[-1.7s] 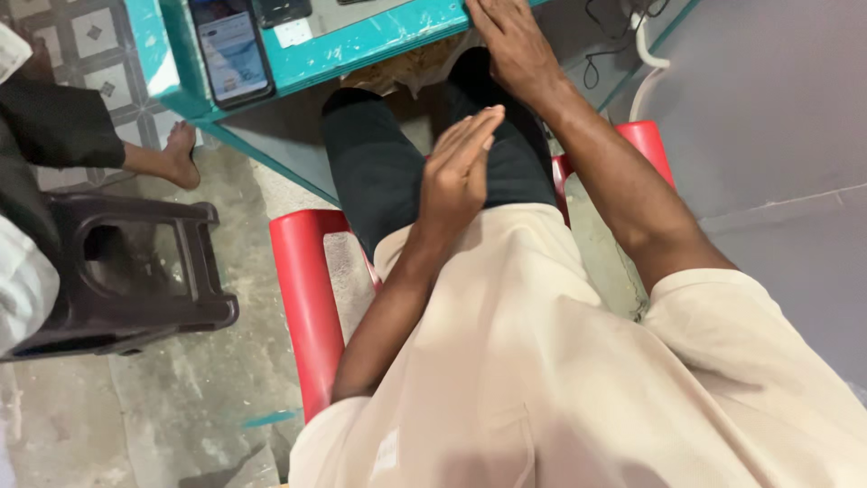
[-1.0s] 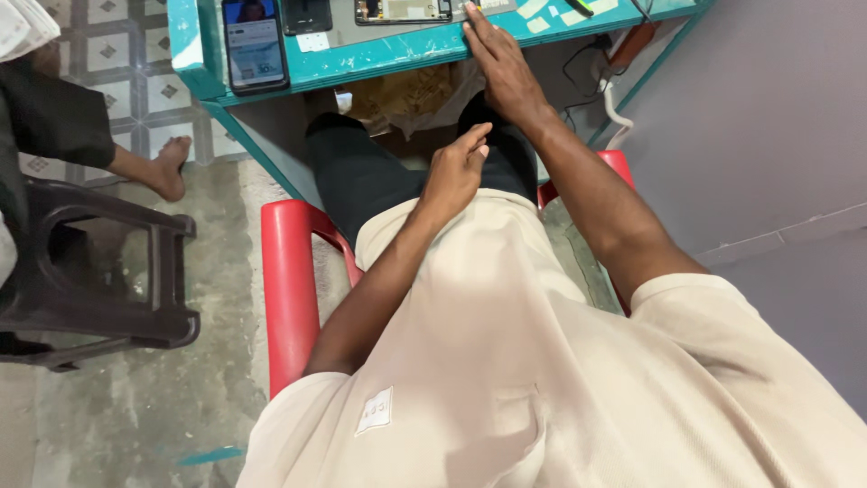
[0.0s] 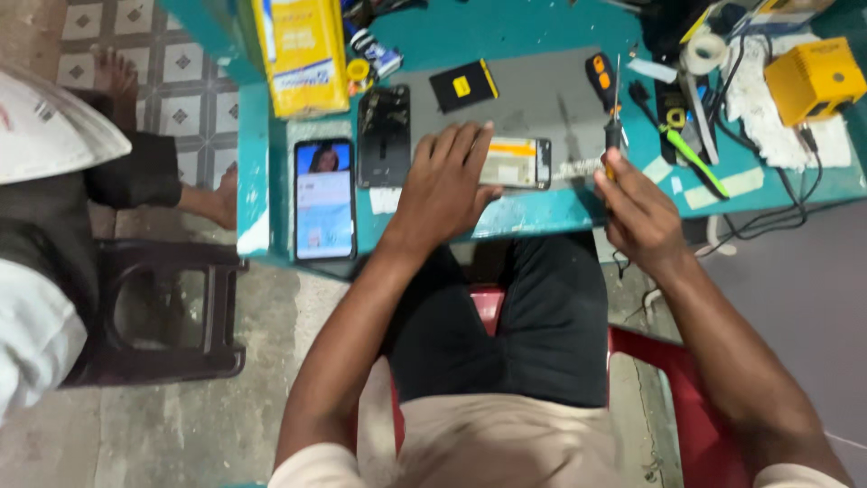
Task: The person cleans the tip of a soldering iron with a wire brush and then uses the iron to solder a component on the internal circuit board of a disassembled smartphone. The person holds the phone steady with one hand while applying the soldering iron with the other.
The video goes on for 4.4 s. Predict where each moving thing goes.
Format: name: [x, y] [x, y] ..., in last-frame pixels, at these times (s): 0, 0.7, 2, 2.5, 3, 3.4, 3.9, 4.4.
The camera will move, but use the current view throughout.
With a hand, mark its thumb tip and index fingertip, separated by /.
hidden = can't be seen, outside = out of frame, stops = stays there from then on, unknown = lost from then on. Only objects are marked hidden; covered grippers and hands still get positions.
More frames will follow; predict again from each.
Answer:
soldering iron with yellow and black handle: [612, 136] [581, 130] [548, 91] [545, 85] [523, 113] [490, 144] [476, 145] [474, 147]
green and black toothbrush: [677, 141] [677, 141] [677, 141] [677, 141] [677, 141] [677, 141] [677, 141] [626, 49]
disassembled smartphone with exposed circuit board: [496, 161] [490, 129] [464, 96] [456, 93] [447, 85] stops
left hand: [498, 194]/[484, 125] [496, 169]/[472, 102] [475, 114]/[446, 61] [470, 96]/[443, 46] [516, 167]/[513, 123] [490, 169]/[491, 161] stops
right hand: [608, 187]/[598, 169] [589, 169]/[579, 157] [556, 126]/[546, 111] [552, 121]/[543, 105] [533, 154]/[521, 134] [516, 166]/[502, 153] [661, 53]/[672, 46] [649, 84]/[667, 74]

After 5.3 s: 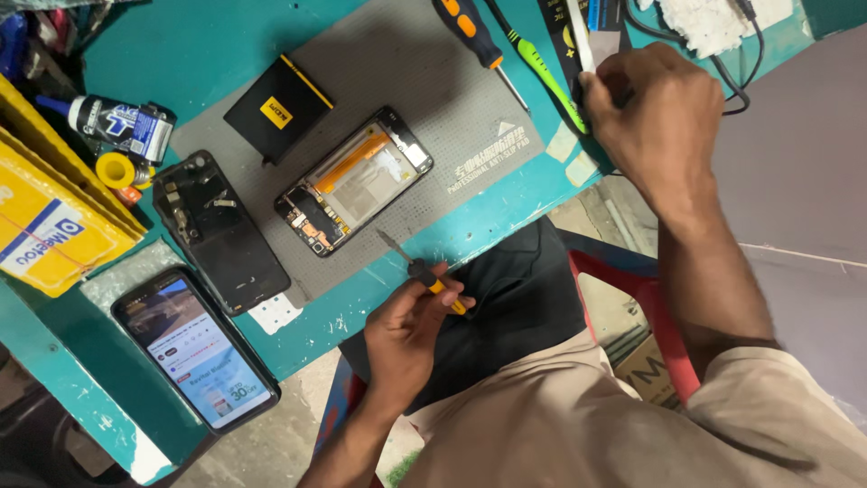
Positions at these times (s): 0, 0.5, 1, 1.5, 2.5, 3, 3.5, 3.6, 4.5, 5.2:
soldering iron with yellow and black handle: [421, 272] [424, 275] [428, 279] [438, 283] [469, 281] [474, 280] [474, 278] [475, 280] [483, 282] [482, 283]
blue-handled metal scraper blade: [606, 30] [606, 30] [601, 63] [597, 43] [540, 218] [498, 240] [481, 246] [486, 199] [487, 242] [477, 223]
green and black toothbrush: [531, 57] [515, 102] stops
silver metal tweezers: [581, 34] [537, 43] [532, 108] stops
left hand: [449, 296]/[448, 273] [449, 300]/[448, 276] [451, 306]/[451, 278] [461, 311]/[459, 284] [486, 302]/[468, 311] [493, 300]/[470, 307] [499, 305]/[466, 313] [503, 311]/[465, 313] [517, 310]/[470, 308] [518, 309]/[469, 305]
right hand: [593, 81]/[607, 81] [568, 99]/[579, 92] [602, 60]/[642, 7] [594, 32]/[619, 8] [541, 213]/[561, 211] [503, 238]/[510, 225] [491, 232]/[499, 231] [493, 219]/[502, 216] [490, 235]/[494, 235] [490, 226]/[491, 222]

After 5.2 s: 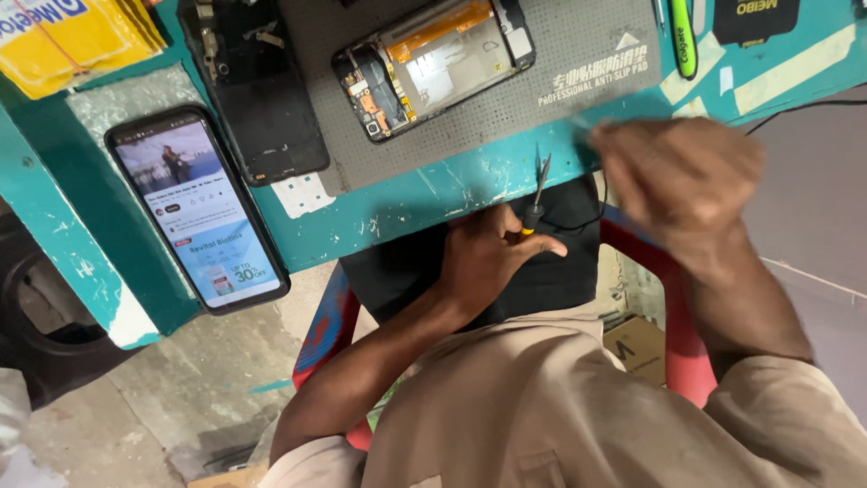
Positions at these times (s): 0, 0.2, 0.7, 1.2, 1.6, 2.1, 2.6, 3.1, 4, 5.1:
blue-handled metal scraper blade: [587, 129] [569, 162] [568, 171] [584, 168] [652, 129] [599, 159] [587, 156] [595, 120] [578, 143] [598, 140]
left hand: [564, 251]/[511, 235] [564, 250]/[513, 234] [565, 252]/[512, 234] [565, 251]/[514, 234] [563, 241]/[519, 235] [535, 220]/[542, 194] [526, 215]/[543, 191] [530, 218]/[548, 203] [528, 217]/[545, 206] [533, 219]/[547, 210]
right hand: [598, 136]/[605, 130] [596, 158]/[604, 153] [591, 163]/[595, 161] [611, 160]/[614, 158] [639, 123]/[655, 124] [605, 151]/[614, 137] [599, 150]/[599, 141] [594, 128]/[592, 131] [594, 147]/[592, 140] [607, 142]/[611, 139]

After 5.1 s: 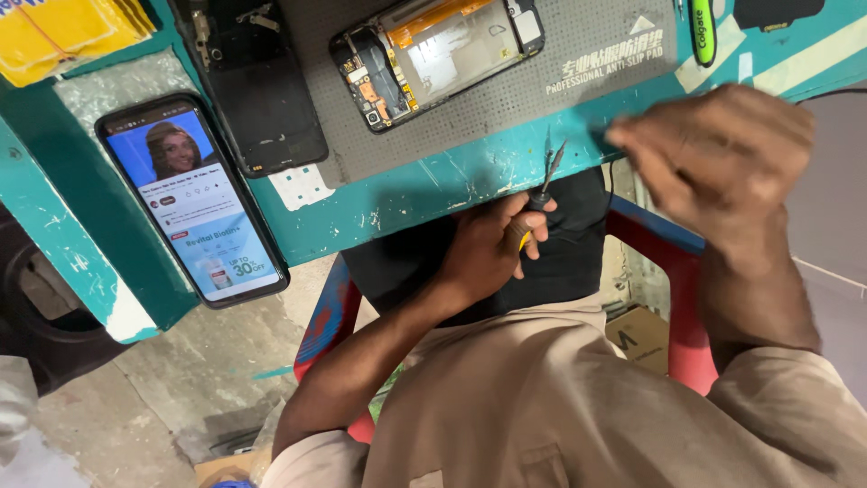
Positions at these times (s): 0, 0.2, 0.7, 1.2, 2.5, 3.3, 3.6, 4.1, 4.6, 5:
soldering iron with yellow and black handle: [539, 199] [539, 199] [543, 198] [546, 199] [544, 197] [544, 193] [545, 192] [546, 195] [539, 184] [528, 181]
blue-handled metal scraper blade: [606, 131] [613, 108] [592, 132] [588, 149] [603, 151] [609, 143] [603, 138] [603, 143] [606, 102] [572, 121]
left hand: [536, 212]/[551, 203] [535, 212]/[550, 205] [546, 215]/[543, 202] [556, 218]/[532, 208] [543, 211]/[539, 200] [545, 211]/[535, 193] [546, 210]/[537, 194] [545, 213]/[539, 198] [535, 205]/[537, 198] [530, 201]/[525, 188]
right hand: [615, 133]/[620, 130] [629, 128]/[625, 118] [612, 128]/[617, 125] [610, 145]/[615, 145] [607, 150]/[616, 145] [610, 145]/[624, 140] [604, 140]/[616, 138] [598, 141]/[617, 139] [618, 102]/[629, 96] [590, 127]/[596, 114]

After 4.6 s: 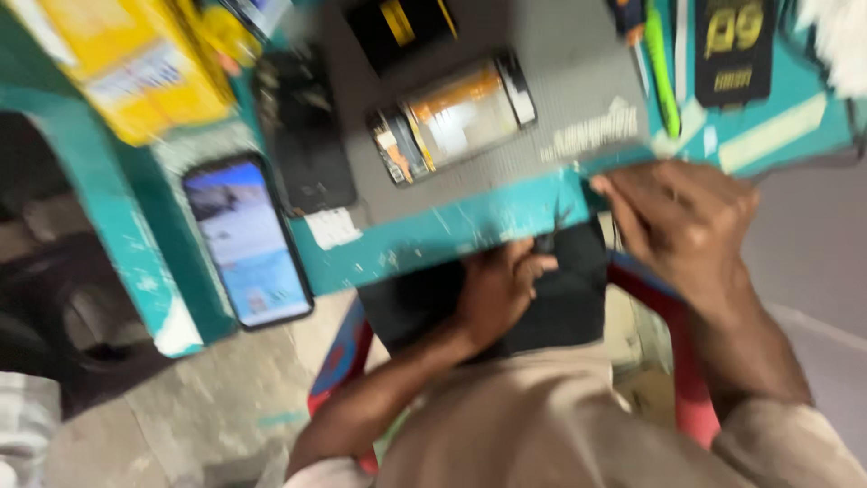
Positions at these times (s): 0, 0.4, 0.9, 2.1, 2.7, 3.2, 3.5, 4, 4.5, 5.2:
soldering iron with yellow and black handle: [545, 244] [534, 241] [526, 243] [529, 248] [529, 250] [528, 241] [530, 240] [537, 240] [540, 244] [540, 251]
blue-handled metal scraper blade: [592, 179] [564, 193] [553, 204] [573, 207] [573, 205] [577, 219] [572, 214] [590, 183] [574, 209] [574, 195]
left hand: [541, 263]/[543, 256] [536, 258]/[532, 247] [533, 259]/[526, 246] [534, 265]/[528, 252] [535, 266]/[529, 253] [533, 258]/[527, 247] [534, 261]/[528, 249] [539, 258]/[531, 243] [541, 262]/[533, 244] [555, 276]/[528, 257]
right hand: [602, 179]/[610, 175] [580, 198]/[583, 188] [572, 209]/[580, 198] [592, 217]/[595, 205] [588, 212]/[589, 202] [592, 221]/[595, 211] [587, 212]/[594, 211] [599, 188]/[612, 189] [590, 203]/[601, 206] [589, 196]/[600, 197]

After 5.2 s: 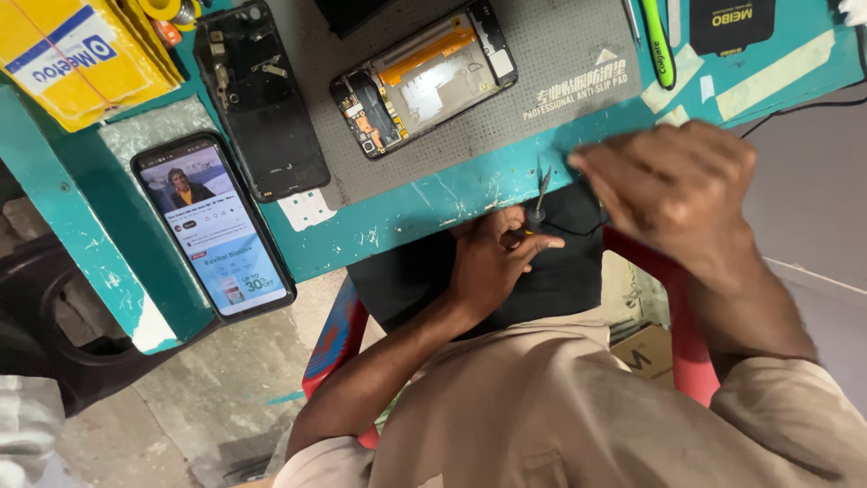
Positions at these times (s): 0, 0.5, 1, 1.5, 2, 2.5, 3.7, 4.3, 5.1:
soldering iron with yellow and black handle: [535, 217] [538, 222] [536, 218] [537, 225] [516, 228] [511, 226] [517, 232] stops
blue-handled metal scraper blade: [569, 156] [568, 179] [579, 142] [559, 164] [538, 183] [532, 182] [512, 168] [525, 141] [526, 156]
left hand: [551, 241]/[523, 223] [563, 255]/[530, 245] [564, 257]/[524, 238] [564, 256]/[520, 252] [524, 242]/[529, 229] [522, 242]/[527, 221] [527, 247]/[533, 230] stops
right hand: [584, 156]/[596, 156] [575, 172]/[590, 173] [578, 149]/[589, 149] [566, 160]/[578, 160] [547, 186]/[557, 179] [537, 187]/[543, 177] [525, 162]/[533, 163] [534, 153]/[545, 154] [538, 159]/[543, 156]

